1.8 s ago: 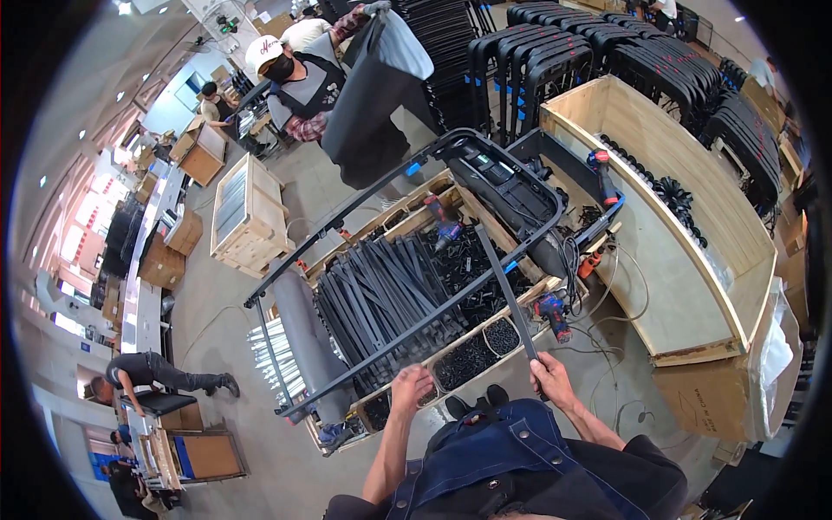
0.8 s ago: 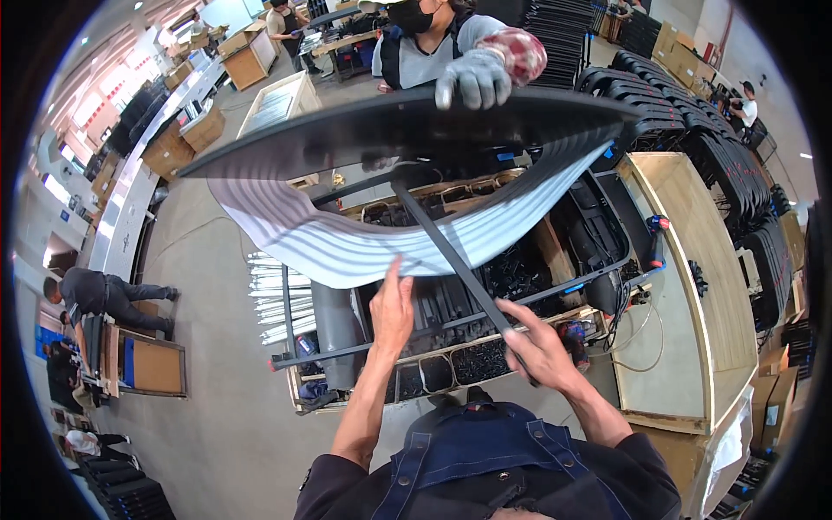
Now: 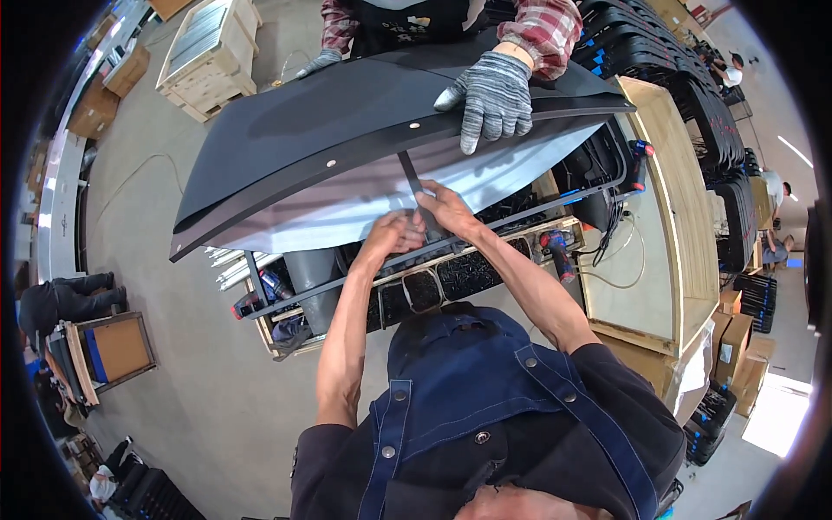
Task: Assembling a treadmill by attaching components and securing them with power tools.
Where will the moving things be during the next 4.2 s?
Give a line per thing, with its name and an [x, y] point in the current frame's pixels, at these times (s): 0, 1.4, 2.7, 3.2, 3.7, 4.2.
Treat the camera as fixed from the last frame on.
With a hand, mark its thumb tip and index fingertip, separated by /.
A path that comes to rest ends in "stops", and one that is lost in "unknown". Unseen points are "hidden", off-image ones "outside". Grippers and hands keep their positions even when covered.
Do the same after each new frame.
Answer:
treadmill deck with belt: [390, 130] [402, 151] [405, 158] [405, 156] [387, 156] [387, 156]
black pneumatic screwdriver: hidden hidden hidden hidden [625, 217] [613, 234]
left hand: [406, 217]/[416, 217] [319, 264]/[327, 269] [310, 277]/[322, 264] [288, 282]/[298, 267] [357, 285]/[375, 298] [431, 337]/[431, 343]
right hand: [419, 195]/[415, 186] [597, 153]/[592, 168] [585, 199]/[595, 191] [581, 200]/[584, 185] [613, 232]/[616, 230] [609, 235]/[610, 228]

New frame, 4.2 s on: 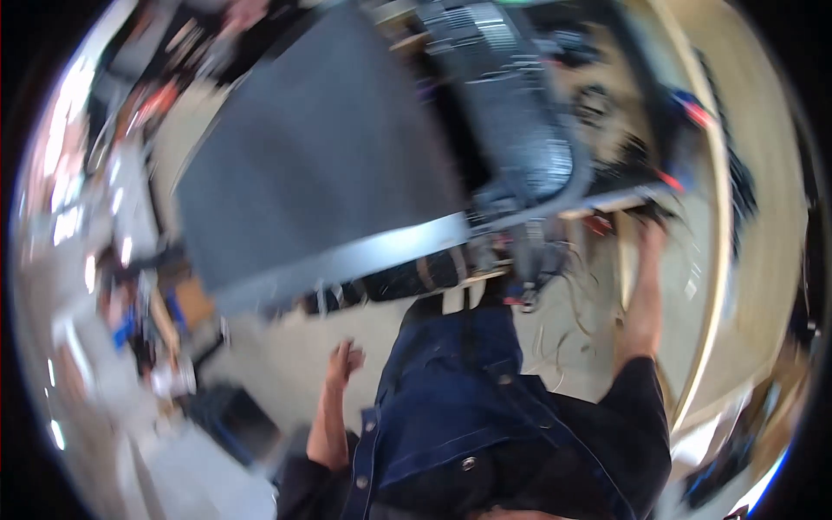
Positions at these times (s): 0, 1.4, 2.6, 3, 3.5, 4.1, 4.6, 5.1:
black pneumatic screwdriver: [650, 212] [332, 419] [248, 383] [185, 380] [182, 390] [229, 339] stops
L-shaped metal socket wrench: hidden hidden hidden hidden hidden hidden [337, 317] [329, 363]
left hand: [346, 341]/[355, 342] [312, 299]/[312, 296] [304, 333]/[308, 326] [282, 282]/[292, 278] [280, 300]/[302, 295] [317, 299]/[315, 296] [333, 311]/[331, 297] [312, 344]/[325, 332]
right hand: [642, 212]/[646, 202] [389, 422]/[386, 363] [295, 312]/[302, 280] [227, 323]/[209, 306] [239, 339]/[221, 338] [303, 316]/[297, 293] [370, 293]/[369, 287] [363, 298]/[365, 289]

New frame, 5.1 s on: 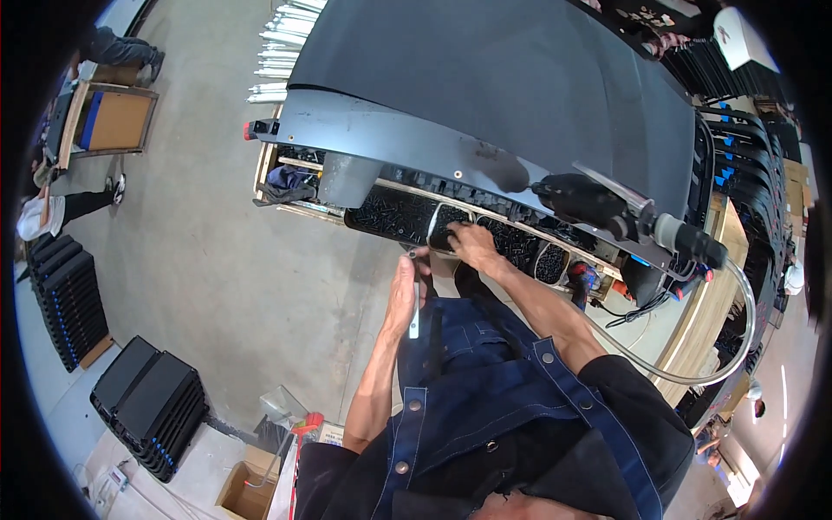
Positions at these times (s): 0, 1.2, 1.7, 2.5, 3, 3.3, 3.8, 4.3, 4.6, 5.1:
black pneumatic screwdriver: [605, 211] [605, 211] [605, 211] [615, 189] [600, 185] [589, 190] [604, 174] [664, 327] [676, 376] [647, 299]
L-shaped metal socket wrench: [416, 296] [517, 290] [486, 308] [493, 229] [503, 235] [500, 237] [432, 224] [403, 206] stops
left hand: [415, 259]/[425, 253] [534, 291]/[529, 278] [508, 249]/[501, 247] [517, 181]/[519, 178] [521, 193]/[515, 173] [515, 194]/[512, 181] [429, 217]/[424, 208] [485, 185]/[498, 184] [459, 170]/[470, 163] [467, 258]/[469, 262]
right hand: [450, 239]/[451, 231] [548, 294]/[555, 287] [540, 263]/[534, 251] [568, 194]/[595, 156] [562, 197]/[587, 169] [556, 205]/[587, 155] [568, 161]/[596, 137] [676, 316]/[673, 310] [673, 361]/[673, 365] [636, 297]/[643, 301]

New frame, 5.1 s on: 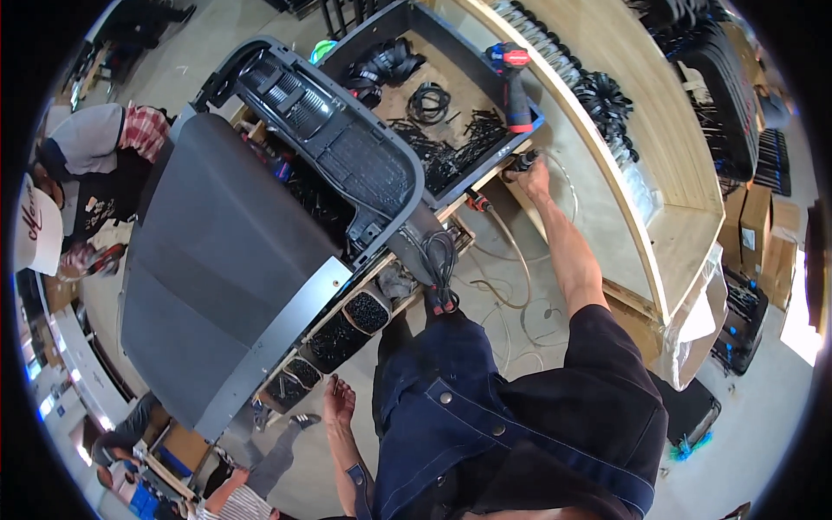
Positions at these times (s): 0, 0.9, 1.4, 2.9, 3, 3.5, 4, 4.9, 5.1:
black pneumatic screwdriver: [521, 162] [510, 178] stops
orange pneumatic screwdriver: [477, 201] [497, 195] [551, 231] [400, 398] [394, 397] [432, 366] [379, 286] [323, 226] [303, 238]
left hand: [330, 375]/[335, 374] [344, 341]/[334, 337] [352, 330]/[340, 323] [321, 369]/[332, 359] [325, 377]/[334, 369] [351, 357]/[359, 349] [351, 258]/[368, 257] [359, 331]/[369, 319] [345, 334]/[352, 323]
right hand: [512, 174]/[527, 163] [481, 204]/[481, 194] [540, 236]/[545, 228] [355, 444]/[348, 398] [349, 443]/[339, 404] [383, 413]/[385, 373] [310, 344]/[288, 318] [283, 320]/[260, 297] [274, 331]/[251, 302]

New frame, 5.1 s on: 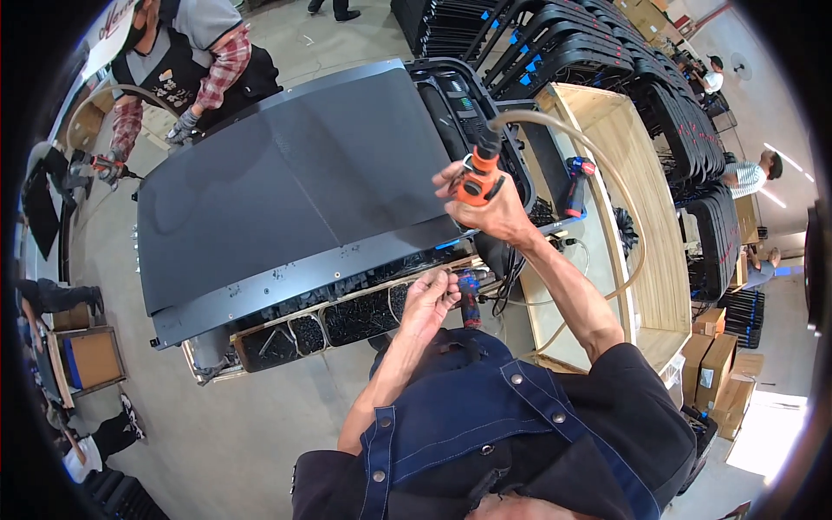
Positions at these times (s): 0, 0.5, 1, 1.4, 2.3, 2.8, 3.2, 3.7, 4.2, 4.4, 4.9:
orange pneumatic screwdriver: [477, 179] [507, 219] [469, 236] [377, 250] [325, 246] [356, 231] [350, 244] [303, 268] [192, 308] [185, 306] [192, 303]
left hand: [439, 274]/[446, 270] [405, 284]/[414, 281] [375, 297]/[379, 294] [348, 273]/[358, 278] [331, 316]/[347, 318] [295, 325]/[314, 318] [289, 331]/[301, 323] [276, 331]/[279, 326] [241, 308]/[255, 304] [255, 328]/[269, 324] [230, 350]/[249, 345]
right hand: [454, 207]/[452, 179] [496, 215]/[494, 183] [456, 229]/[461, 200] [351, 256]/[361, 218] [306, 271]/[292, 248] [339, 227]/[342, 191] [336, 238]/[336, 207] [289, 266]/[292, 234] [190, 319]/[177, 290] [187, 325]/[170, 305] [191, 320]/[178, 300]

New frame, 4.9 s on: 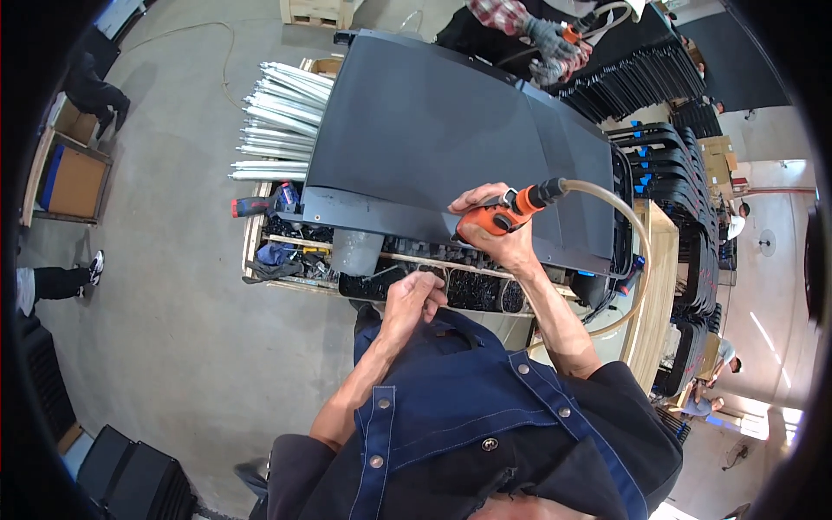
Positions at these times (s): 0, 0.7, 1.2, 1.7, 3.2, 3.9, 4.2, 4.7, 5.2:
orange pneumatic screwdriver: [501, 214] [519, 203] [509, 205] [393, 181] [340, 180] [589, 334] [593, 337] [622, 338] [636, 351]
left hand: [429, 270]/[439, 273] [414, 268]/[418, 261] [395, 265]/[400, 256] [329, 217]/[344, 214] [336, 252]/[349, 270] [464, 284]/[460, 283] [563, 323]/[552, 333] [587, 345]/[579, 355] [598, 358]/[590, 369]
right hand: [461, 224]/[470, 197] [492, 219]/[491, 182] [503, 201]/[500, 169] [363, 188]/[380, 147] [316, 198]/[316, 153] [592, 326]/[594, 320] [602, 329]/[598, 325] [625, 331]/[623, 325] [638, 344]/[636, 340]

